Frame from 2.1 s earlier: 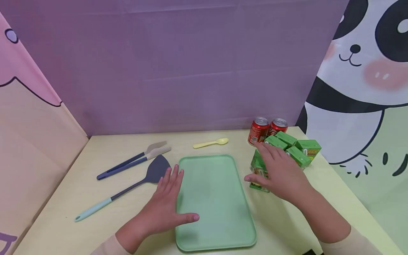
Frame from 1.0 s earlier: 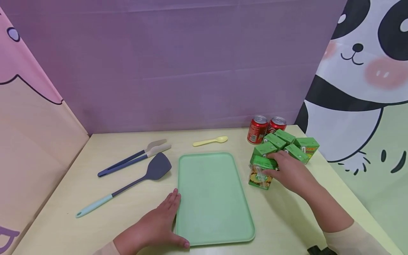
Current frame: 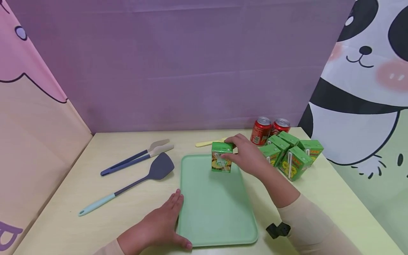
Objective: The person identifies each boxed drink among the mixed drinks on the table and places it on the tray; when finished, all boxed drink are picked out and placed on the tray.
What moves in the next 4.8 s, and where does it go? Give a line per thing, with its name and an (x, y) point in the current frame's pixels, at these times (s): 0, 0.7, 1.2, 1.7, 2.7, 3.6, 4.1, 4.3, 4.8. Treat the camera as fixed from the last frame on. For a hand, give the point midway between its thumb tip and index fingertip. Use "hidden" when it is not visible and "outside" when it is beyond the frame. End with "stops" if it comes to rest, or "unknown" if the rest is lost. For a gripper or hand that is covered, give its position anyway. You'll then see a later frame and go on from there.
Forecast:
green juice box: (222, 157) (194, 158) stops
green juice box: (271, 155) (271, 155) (271, 155) (271, 155) (264, 160) (228, 157) (223, 158) stops
right hand: (229, 149) (203, 149) (203, 148) (228, 138) (266, 155) (232, 149) (224, 151) (224, 151) (247, 137)

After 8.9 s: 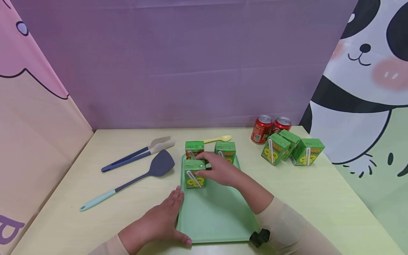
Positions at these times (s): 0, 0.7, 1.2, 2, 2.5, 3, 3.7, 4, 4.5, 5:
green juice box: (275, 149) (275, 149) (275, 149) (276, 150) (275, 150) (271, 151) (253, 154) (241, 161) (229, 171) (230, 172)
right hand: (204, 165) (233, 142) (270, 133) (285, 141) (285, 143) (282, 143) (264, 146) (252, 153) (239, 162) (240, 164)

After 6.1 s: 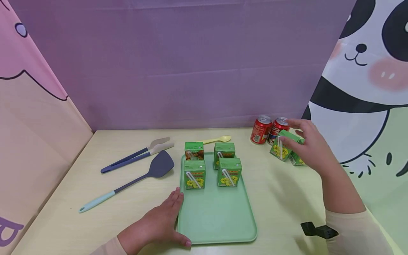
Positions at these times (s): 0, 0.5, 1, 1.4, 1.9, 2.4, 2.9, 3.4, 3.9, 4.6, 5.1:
green juice box: (298, 159) (298, 159) (298, 159) (307, 153) (305, 155) (300, 157) (278, 161) (246, 177) (214, 189) (198, 200) (197, 201)
right hand: (287, 130) (315, 129) (315, 139) (315, 141) (313, 148) (308, 148) (287, 151) (254, 167) (222, 180) (206, 192) (208, 185)

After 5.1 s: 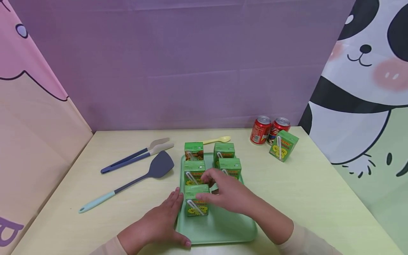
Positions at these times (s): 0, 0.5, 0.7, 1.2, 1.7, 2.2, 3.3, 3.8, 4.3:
green juice box: (284, 146) (284, 146) (284, 146) (284, 146) (285, 146) (284, 147) (278, 158) (263, 178) (241, 194)
right hand: (208, 185) (259, 136) (281, 126) (302, 128) (297, 135) (294, 140) (283, 145) (269, 163) (249, 183)

